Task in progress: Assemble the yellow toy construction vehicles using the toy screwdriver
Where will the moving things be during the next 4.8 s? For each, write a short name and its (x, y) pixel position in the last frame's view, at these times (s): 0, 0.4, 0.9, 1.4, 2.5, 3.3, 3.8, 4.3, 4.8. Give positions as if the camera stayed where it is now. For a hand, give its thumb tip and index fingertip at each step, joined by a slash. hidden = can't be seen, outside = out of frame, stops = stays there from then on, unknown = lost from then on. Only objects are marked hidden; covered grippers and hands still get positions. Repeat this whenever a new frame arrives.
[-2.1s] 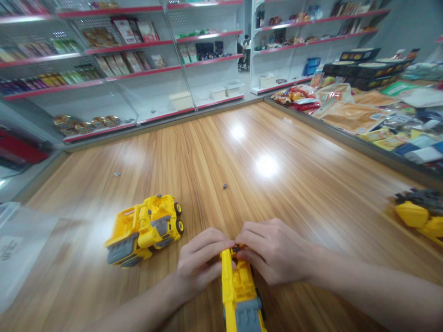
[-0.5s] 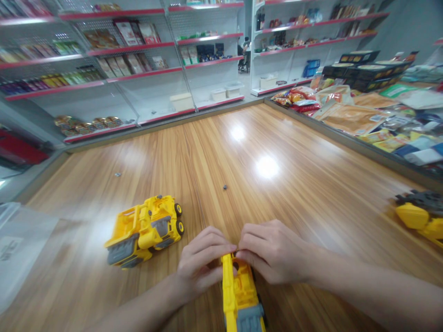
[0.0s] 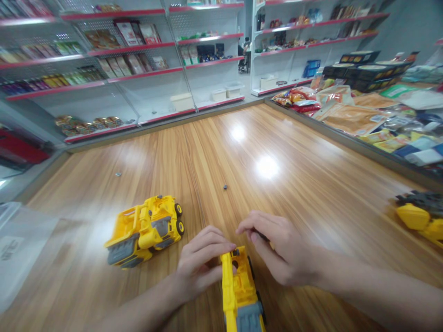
yellow toy crane truck: (242, 293) (238, 278) (242, 294) (235, 290) (232, 290) (234, 292) (234, 283) stops
black toy screwdriver: (262, 236) (257, 224) (241, 255) (247, 239) (234, 247) (249, 248) (243, 232) (241, 228) (245, 235)
left hand: (235, 271)/(238, 250) (228, 254)/(233, 237) (236, 275)/(242, 256) (229, 261)/(233, 249) (228, 259)/(233, 249) (231, 263)/(236, 253) (225, 250)/(228, 243) stops
right hand: (252, 240)/(240, 236) (251, 207)/(243, 211) (239, 242)/(235, 239) (244, 246)/(244, 243) (240, 252)/(242, 251) (254, 260)/(239, 250) (245, 232)/(237, 233) (246, 232)/(239, 230) (246, 241)/(254, 243)

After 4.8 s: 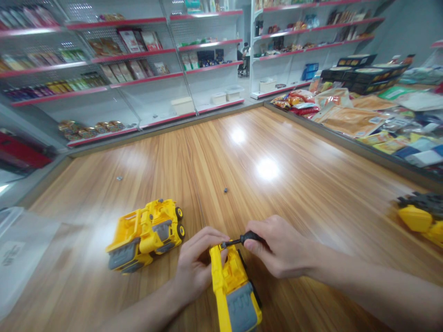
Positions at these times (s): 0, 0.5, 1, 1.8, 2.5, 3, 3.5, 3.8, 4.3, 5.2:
yellow toy crane truck: (235, 288) (230, 281) (221, 280) (199, 264) (204, 263) (205, 280) (207, 278) (211, 282) (213, 286) (209, 284)
black toy screwdriver: (246, 239) (240, 242) (246, 238) (225, 199) (249, 231) (251, 235) (234, 236) (240, 239) (241, 242) (234, 232)
small gray toy screw: (226, 190) (226, 190) (226, 190) (227, 211) (228, 232) (226, 234) (225, 236) (226, 239) (227, 241) (220, 234)
left hand: (227, 252)/(230, 247) (225, 241)/(226, 228) (225, 238)/(223, 222) (212, 227)/(223, 214) (222, 240)/(227, 232) (226, 246)/(229, 240) (224, 240)/(225, 236) (225, 242)/(228, 241) (225, 247)/(228, 242) (222, 241)/(223, 238)
right hand: (247, 244)/(255, 247) (243, 232)/(261, 255) (249, 245)/(251, 245) (220, 202)/(219, 192) (231, 238)/(232, 237) (230, 242)/(241, 238) (238, 240)/(240, 246) (237, 244)/(239, 245) (237, 245)/(236, 246) (248, 242)/(228, 230)

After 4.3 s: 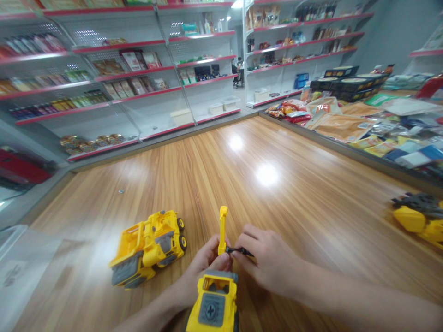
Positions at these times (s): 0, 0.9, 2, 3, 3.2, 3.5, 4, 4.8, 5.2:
yellow toy crane truck: (216, 297) (212, 296) (216, 299) (221, 309) (221, 310) (221, 310) (221, 312) (221, 316) (224, 295)
black toy screwdriver: (242, 251) (234, 241) (238, 240) (241, 249) (241, 251) (242, 250) (242, 253) (240, 261) (244, 244)
small gray toy screw: (228, 250) (220, 243) (220, 245) hidden hidden hidden hidden hidden hidden
left hand: (227, 256)/(230, 251) (224, 250)/(224, 247) (224, 252)/(225, 251) (226, 260)/(227, 262) (227, 262)/(228, 265) (227, 263)/(228, 265) (226, 264)/(229, 266) (225, 271)/(228, 270) (203, 282)/(213, 252)
right hand: (238, 253)/(238, 255) (249, 250)/(229, 239) (243, 244)/(241, 242) (243, 258)/(236, 248) (240, 260)/(238, 254) (240, 260)/(238, 252) (242, 263)/(240, 258) (234, 265)/(242, 271) (240, 250)/(239, 250)

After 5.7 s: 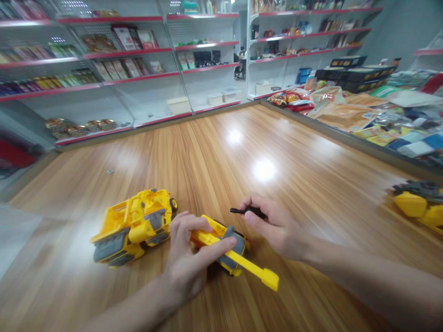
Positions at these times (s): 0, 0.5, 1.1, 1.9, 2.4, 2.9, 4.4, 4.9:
yellow toy crane truck: (223, 246) (222, 229) (224, 231) (225, 245) (219, 226) (219, 217) (202, 200) (187, 206)
black toy screwdriver: (251, 211) (251, 260) (247, 274) (248, 266) (249, 239) (248, 223) (240, 225) (239, 225)
left hand: (218, 237)/(233, 240) (208, 234)/(218, 212) (210, 261)/(225, 215) (229, 295)/(229, 233) (214, 255)/(218, 212) (226, 315)/(232, 302) (194, 221)/(209, 208) (187, 215)/(189, 210)
right hand: (244, 216)/(243, 219) (239, 297)/(218, 258) (233, 322)/(218, 263) (231, 292)/(216, 259) (245, 247)/(227, 228) (240, 233)/(231, 208) (237, 229)/(226, 210) (237, 229)/(227, 217)

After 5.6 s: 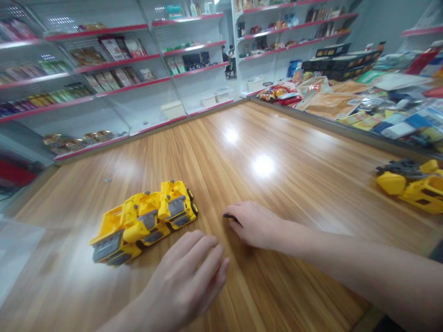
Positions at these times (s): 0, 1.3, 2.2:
bunch of yellow and black toy vehicle parts: (412, 184) outside (404, 256)
left hand: (217, 257)/(224, 249) outside/(425, 163) (358, 270)/(351, 211)
right hand: (230, 221)/(225, 219) (425, 177)/(418, 172) (346, 225)/(340, 218)

